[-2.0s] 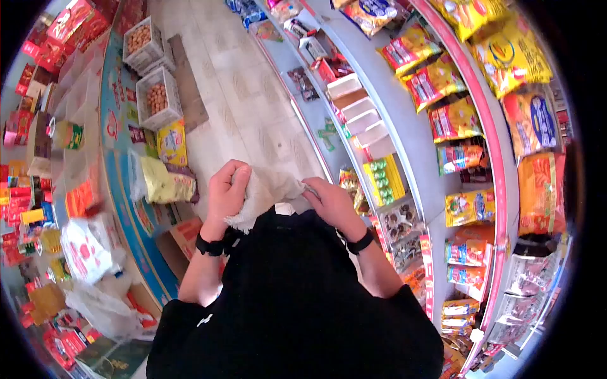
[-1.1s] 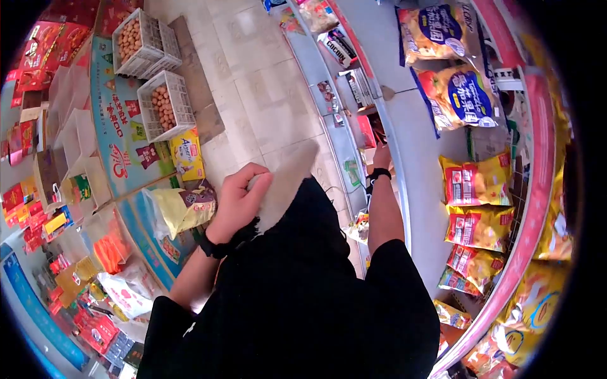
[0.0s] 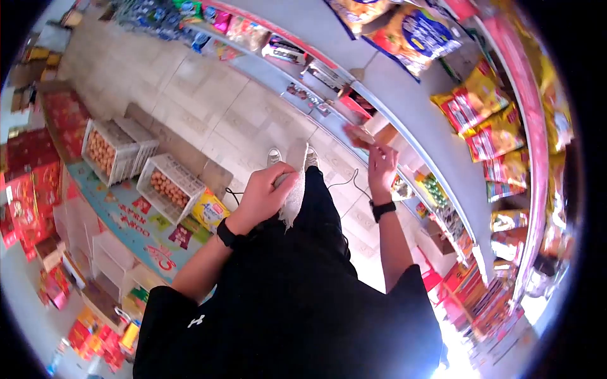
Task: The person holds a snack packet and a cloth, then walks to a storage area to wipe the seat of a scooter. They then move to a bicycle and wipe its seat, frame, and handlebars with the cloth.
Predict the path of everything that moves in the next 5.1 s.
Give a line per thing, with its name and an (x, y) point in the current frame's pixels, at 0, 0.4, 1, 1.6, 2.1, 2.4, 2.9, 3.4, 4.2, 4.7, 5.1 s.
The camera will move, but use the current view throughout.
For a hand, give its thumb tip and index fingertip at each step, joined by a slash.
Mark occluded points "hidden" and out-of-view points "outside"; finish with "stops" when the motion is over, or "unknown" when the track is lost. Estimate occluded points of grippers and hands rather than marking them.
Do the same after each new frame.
off-white cloth: (294, 189) (307, 216) (395, 241) (413, 306) (418, 332) (419, 342) (393, 361) (387, 374) (349, 376) outside (351, 375)
red and yellow snack packet: (358, 137) (346, 190) (399, 262) (416, 318) (430, 338) (434, 334) (408, 355) (394, 366) (389, 373) outside outside
red and yellow snack packet: hidden hidden hidden (412, 312) (433, 329) (434, 330) (410, 352) (397, 362) (394, 369) (382, 377) outside
left hand: (293, 178)/(293, 176) (315, 178)/(332, 188) (392, 270)/(394, 259) (415, 320)/(414, 318) (434, 333)/(430, 333) (436, 332)/(432, 332) (411, 354)/(408, 353) (397, 365)/(394, 364) (392, 372)/(390, 371) outside/(378, 378) outside
right hand: (373, 153)/(373, 145) (352, 233)/(353, 232) (386, 282)/(401, 273) (405, 322)/(408, 319) (417, 326)/(419, 323) (412, 343)/(414, 342) (388, 365)/(387, 364) (384, 377)/(384, 375) (357, 371)/(350, 375) (353, 374)/outside (359, 371)/(353, 375)

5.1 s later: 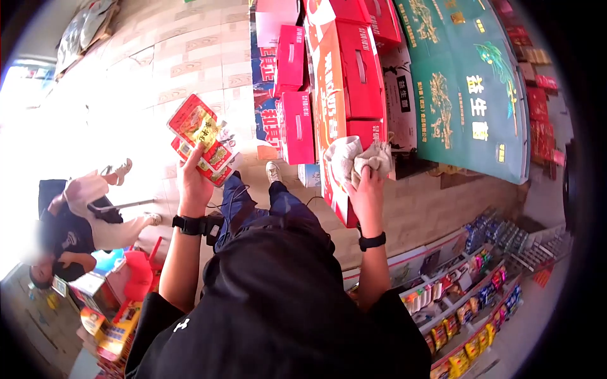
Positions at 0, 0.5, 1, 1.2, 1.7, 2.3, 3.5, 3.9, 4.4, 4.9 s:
off-white cloth: (358, 158) (335, 162) hidden hidden hidden outside outside outside outside outside
red and yellow snack packet: (200, 130) (183, 87) (204, 105) (214, 69) outside outside outside outside outside outside
red and yellow snack packet: (201, 163) (176, 125) (172, 144) (182, 112) (243, 25) outside outside outside outside outside
left hand: (200, 145)/(201, 132) (173, 106)/(181, 95) (183, 112)/(201, 114) (194, 77)/(205, 87) outside/(249, 11) outside outside outside outside outside
right hand: (350, 183)/(364, 168) (332, 172)/(355, 163) (179, 139)/(186, 119) (198, 112)/(207, 90) (275, 12)/(271, 19) (338, 16)/(334, 12) outside outside outside outside

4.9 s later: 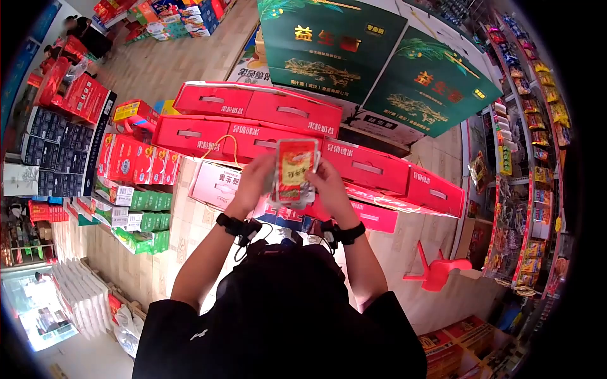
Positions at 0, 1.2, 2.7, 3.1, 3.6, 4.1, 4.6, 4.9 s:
off-white cloth: (263, 172) (278, 142) (210, 135) (197, 138) (228, 179) (197, 258) (140, 308) (124, 306)
red and yellow snack packet: (296, 169) (319, 158) (283, 173) (262, 172) (268, 185) (179, 224) (119, 274) (108, 291)
red and yellow snack packet: (289, 202) (312, 185) (262, 181) (243, 181) (247, 194) (173, 239) (124, 293) (114, 304)
left hand: (271, 162)/(278, 158) (278, 151)/(282, 136) (207, 137)/(207, 125) (184, 135)/(185, 126) (228, 173)/(237, 161) (180, 244)/(188, 240) (127, 296)/(130, 290) (116, 306)/(118, 302)
right hand: (305, 172)/(304, 163) (327, 162)/(326, 156) (292, 176)/(291, 170) (272, 175)/(272, 167) (279, 189)/(280, 180) (184, 226)/(184, 218) (123, 278)/(121, 272) (110, 293)/(108, 288)

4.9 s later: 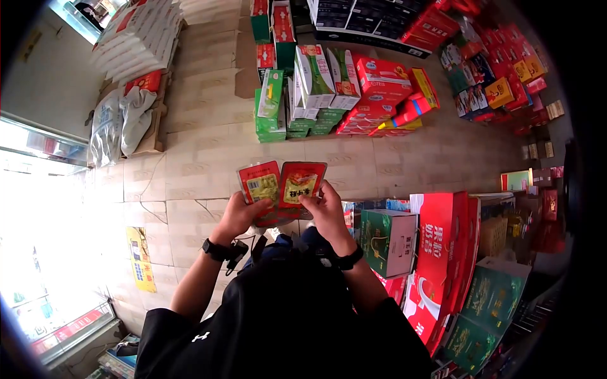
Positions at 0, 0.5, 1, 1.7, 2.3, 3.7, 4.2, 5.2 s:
off-white cloth: (284, 220) (238, 145) (232, 72) (203, 28) (204, 11) (112, 52) (100, 59) (75, 101)
red and yellow snack packet: (301, 186) (261, 104) (238, 48) (216, 14) outside (109, 17) hidden hidden
red and yellow snack packet: (263, 188) (233, 112) (217, 55) (207, 14) hidden (102, 61) (92, 68) (69, 111)
left hand: (269, 201)/(272, 195) (249, 120)/(251, 118) (229, 56)/(231, 58) (213, 17)/(214, 24) (210, 3)/(212, 9) (101, 59)/(107, 60) (92, 67)/(96, 68) (67, 116)/(72, 115)
right hand: (303, 194)/(305, 183) (265, 112)/(268, 104) (240, 54)/(239, 53) (210, 10)/(216, 15) outside (112, 29)/(111, 32) (90, 65)/(91, 69) (65, 109)/(64, 114)

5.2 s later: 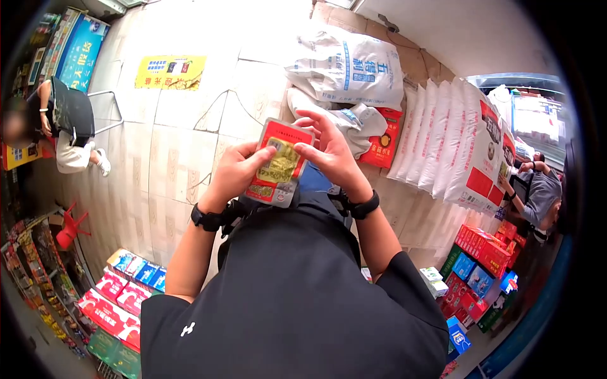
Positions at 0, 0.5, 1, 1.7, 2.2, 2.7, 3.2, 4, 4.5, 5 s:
red and yellow snack packet: (280, 163) (241, 129) (202, 30) outside outside outside outside hidden hidden hidden
left hand: (271, 149)/(277, 152) (241, 121)/(245, 119) (202, 25)/(204, 26) outside outside outside outside unknown
right hand: (296, 146)/(298, 114) (234, 111)/(241, 110) (201, 16)/(206, 25) outside outside outside outside unknown

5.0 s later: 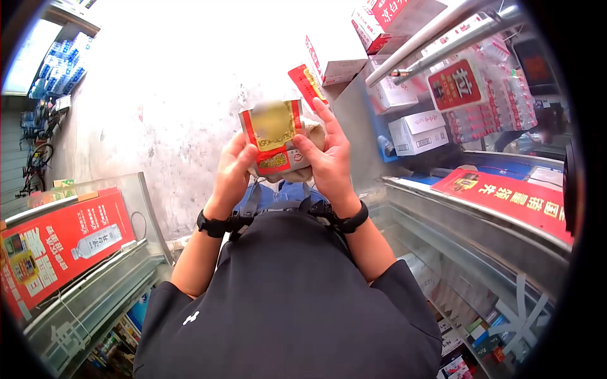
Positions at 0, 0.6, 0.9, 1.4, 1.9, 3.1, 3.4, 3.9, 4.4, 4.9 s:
off-white cloth: (303, 156) (259, 56) (226, 12) outside outside hidden hidden outside outside outside
red and yellow snack packet: (274, 135) (239, 37) (222, 1) outside hidden outside outside outside outside outside
red strip of snack wrapper: (307, 87) (272, 3) outside outside hidden hidden hidden hidden hidden hidden
left hand: (249, 140)/(263, 126) (242, 44)/(249, 43) (220, 1)/(227, 2) outside outside outside outside outside outside outside
right hand: (295, 138)/(314, 101) (257, 37)/(277, 14) outside outside outside outside outside outside outside outside

